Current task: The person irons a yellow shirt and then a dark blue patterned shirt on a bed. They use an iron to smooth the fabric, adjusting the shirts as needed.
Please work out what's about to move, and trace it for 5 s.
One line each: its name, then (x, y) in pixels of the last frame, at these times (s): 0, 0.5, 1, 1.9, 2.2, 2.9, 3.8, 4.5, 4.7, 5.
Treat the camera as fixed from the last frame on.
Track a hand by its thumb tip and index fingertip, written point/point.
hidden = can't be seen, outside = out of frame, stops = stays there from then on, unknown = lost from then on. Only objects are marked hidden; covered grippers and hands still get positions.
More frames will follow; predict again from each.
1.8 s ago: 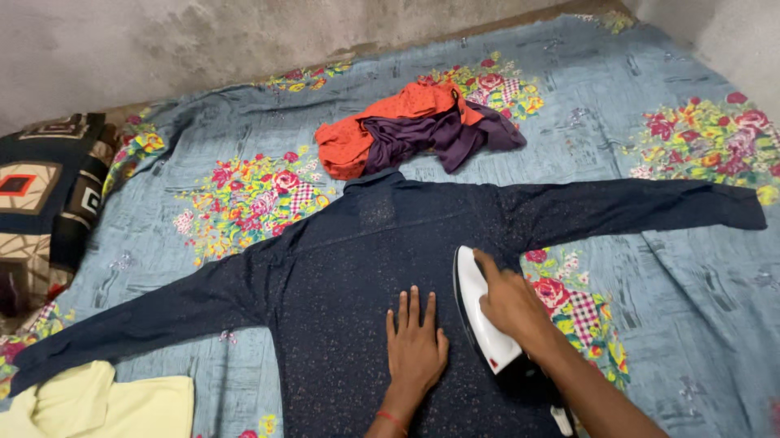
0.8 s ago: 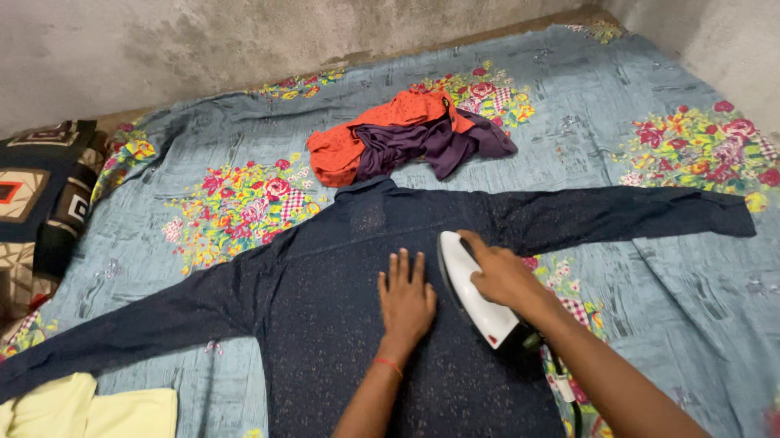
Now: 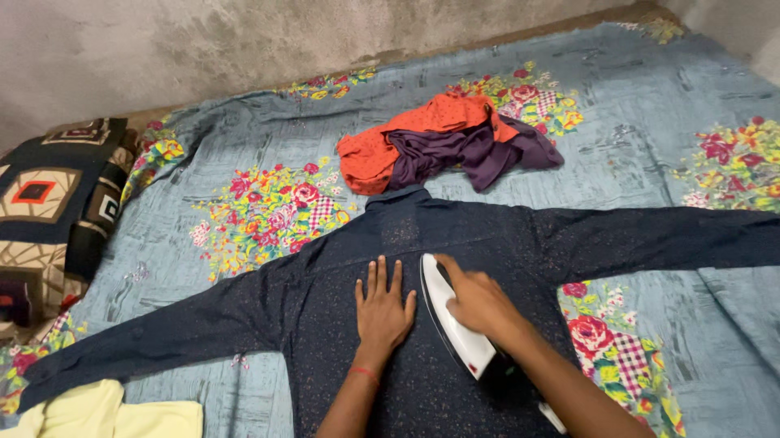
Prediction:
white and black electric iron: (461, 320) (422, 333) (377, 318) (321, 281) (311, 302) (299, 278) (248, 308) (198, 322) (188, 335) (166, 338)
left hand: (412, 291)/(395, 261) (365, 291)/(353, 261) (323, 297)/(317, 273) (265, 285)/(249, 272) (257, 283)/(245, 272) (200, 288)/(196, 282) (197, 312)/(185, 294) (175, 319)/(168, 301) (160, 322)/(151, 308) (125, 329)/(99, 326)
right hand: (452, 297)/(439, 249) (417, 310)/(397, 261) (370, 297)/(351, 253) (313, 260)/(307, 219) (303, 282)/(297, 237) (287, 261)/(283, 221) (233, 287)/(226, 246) (176, 300)/(160, 262) (166, 311)/(144, 272) (144, 317)/(122, 283)

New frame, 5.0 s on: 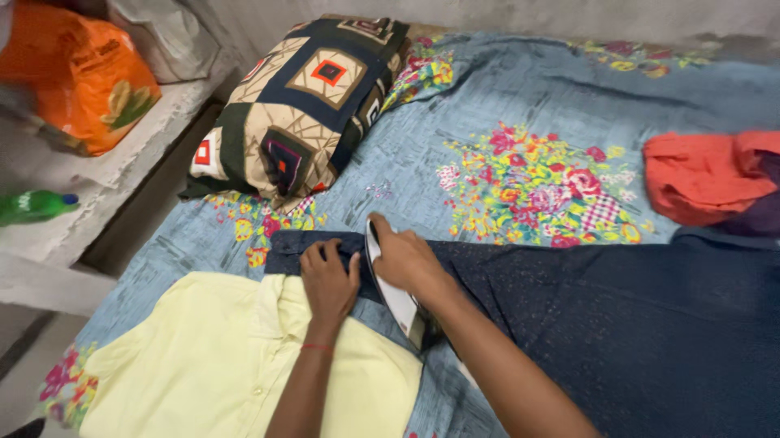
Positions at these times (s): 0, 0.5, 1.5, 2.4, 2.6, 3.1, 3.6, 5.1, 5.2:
white and black electric iron: (396, 290) (462, 308) (540, 298) (634, 312) (634, 290) (704, 321) (757, 354) outside outside
left hand: (354, 255)/(336, 241) (395, 261)/(385, 239) (488, 284)/(487, 250) (569, 296)/(566, 255) (585, 301)/(574, 259) (594, 308)/(584, 258) (661, 320)/(647, 269) outside/(775, 320) outside
right hand: (386, 259)/(376, 213) (448, 278)/(429, 228) (541, 270)/(524, 221) (641, 283)/(630, 229) (640, 260)/(630, 212) (710, 290)/(696, 233) (772, 322)/(766, 260) outside outside

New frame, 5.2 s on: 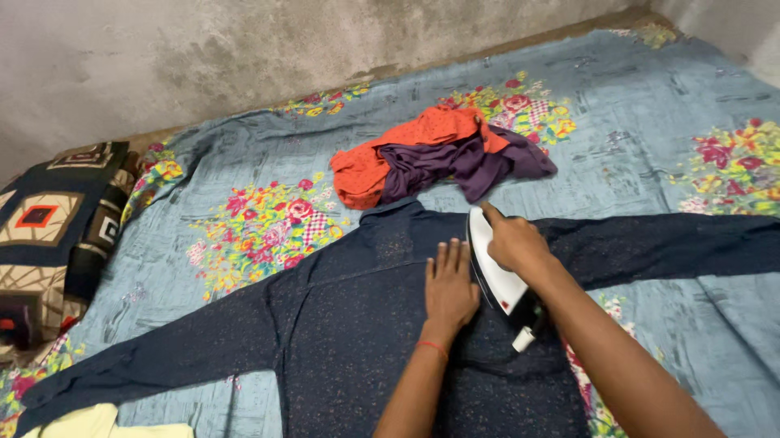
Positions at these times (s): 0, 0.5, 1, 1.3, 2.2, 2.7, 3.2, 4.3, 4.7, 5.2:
white and black electric iron: (502, 265) (577, 261) (633, 292) (645, 252) (756, 293) outside (737, 276) (646, 250) (711, 281) (718, 249)
left hand: (471, 281)/(456, 243) (496, 287)/(477, 250) (556, 277)/(541, 235) (575, 270)/(554, 225) (624, 263)/(631, 223) (645, 262)/(648, 224) (581, 256)/(578, 228) (601, 271)/(583, 229) (614, 267)/(614, 227) (586, 295)/(577, 253)
right hand: (501, 242)/(487, 201) (579, 239)/(570, 195) (638, 266)/(629, 218) (653, 226)/(648, 182) (766, 264)/(765, 212) outside (741, 254)/(743, 195) (654, 224)/(637, 180) (718, 256)/(702, 206) (718, 235)/(704, 177)

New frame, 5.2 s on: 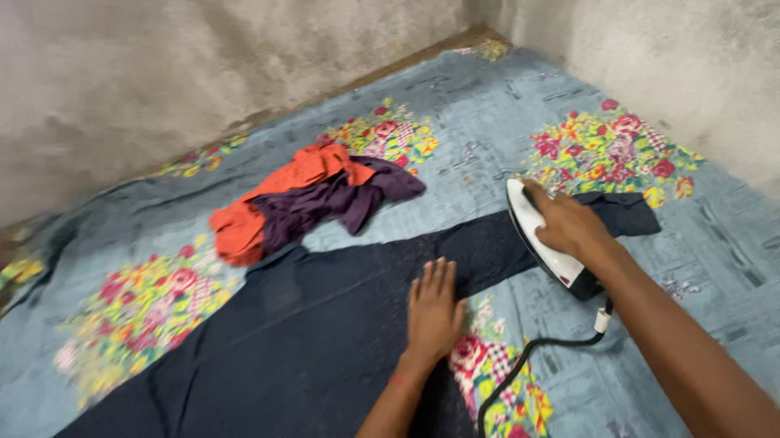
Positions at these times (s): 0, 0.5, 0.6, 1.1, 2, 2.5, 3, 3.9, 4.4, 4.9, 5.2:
white and black electric iron: (548, 238) (405, 413) (413, 418) (437, 387) outside (436, 425) outside outside outside (531, 266) (554, 263)
left hand: (460, 301)/(446, 264) (331, 417)/(311, 381) (338, 431)/(318, 389) (356, 426)/(333, 387) outside outside/(292, 436) outside outside outside outside/(538, 408) (574, 383)/(549, 325)
right hand: (546, 227)/(526, 179) (404, 416)/(364, 363) (402, 426)/(364, 370) (428, 387)/(396, 334) outside/(464, 394) outside/(379, 388) outside outside outside/(464, 413) (560, 344)/(575, 300) (569, 315)/(585, 285)

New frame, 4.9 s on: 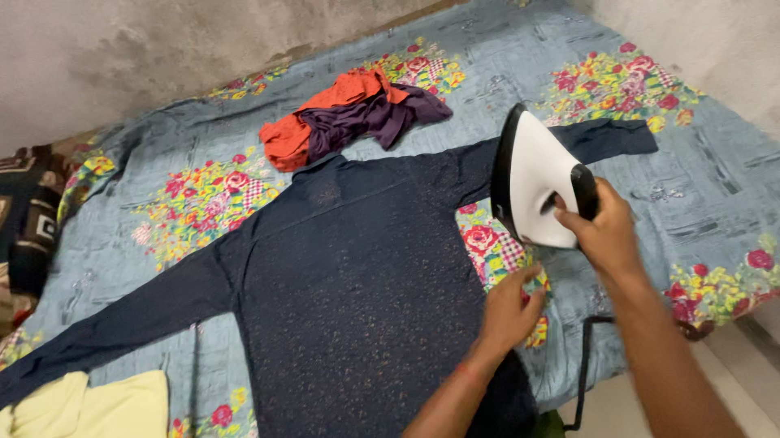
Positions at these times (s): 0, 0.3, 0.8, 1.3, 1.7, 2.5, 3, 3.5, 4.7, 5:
white and black electric iron: (539, 179) (559, 181) (589, 202) (593, 200) (577, 191) stops
dark blue patterned shirt: (353, 286) (353, 286) (353, 286) (353, 286) (353, 286) (353, 260) (350, 242) (334, 238) (333, 295) (339, 240)
left hand: (541, 296)/(535, 272) (565, 258)/(549, 216) (594, 272)/(579, 227) (596, 274)/(581, 229) (487, 253)/(488, 232) (240, 231)/(228, 232) (290, 174)/(288, 160) (299, 189)/(327, 184) (172, 296)/(189, 258) (213, 229)/(226, 211)
right hand: (557, 215)/(572, 181) (567, 213)/(583, 188) (597, 239)/(606, 217) (609, 236)/(646, 207) (486, 253)/(488, 251) (405, 176)/(419, 162) (338, 134)/(347, 142) (431, 105)/(427, 97) (430, 242)/(408, 220) (410, 185)/(401, 155)

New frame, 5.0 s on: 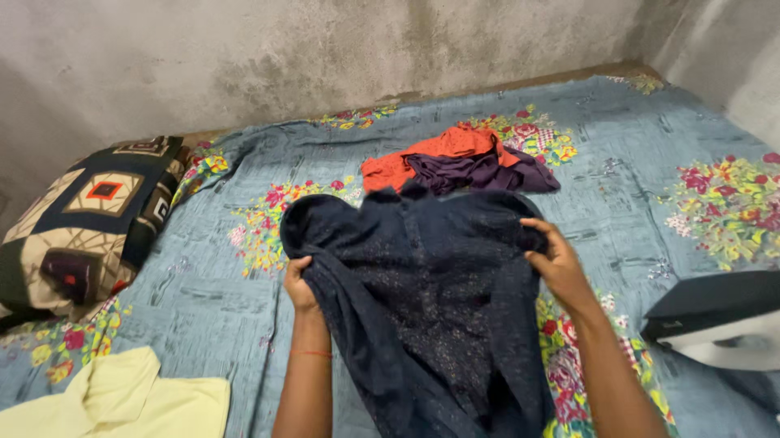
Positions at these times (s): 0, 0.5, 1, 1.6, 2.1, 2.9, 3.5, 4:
dark blue patterned shirt: (433, 304) (428, 320) (434, 308) (445, 317) (433, 317) (430, 283) (435, 279) (429, 303)
left hand: (304, 258)/(319, 241) (341, 306)/(318, 291) (452, 304)/(444, 285) (639, 313)/(603, 232) (568, 244)/(551, 239) (528, 240)/(515, 230) (538, 211)/(527, 210) (503, 286)/(502, 268)
right hand: (524, 261)/(520, 227) (504, 311)/(515, 294) (556, 372)/(560, 359) (614, 260)/(609, 239) (584, 324)/(581, 297) outside outside outside

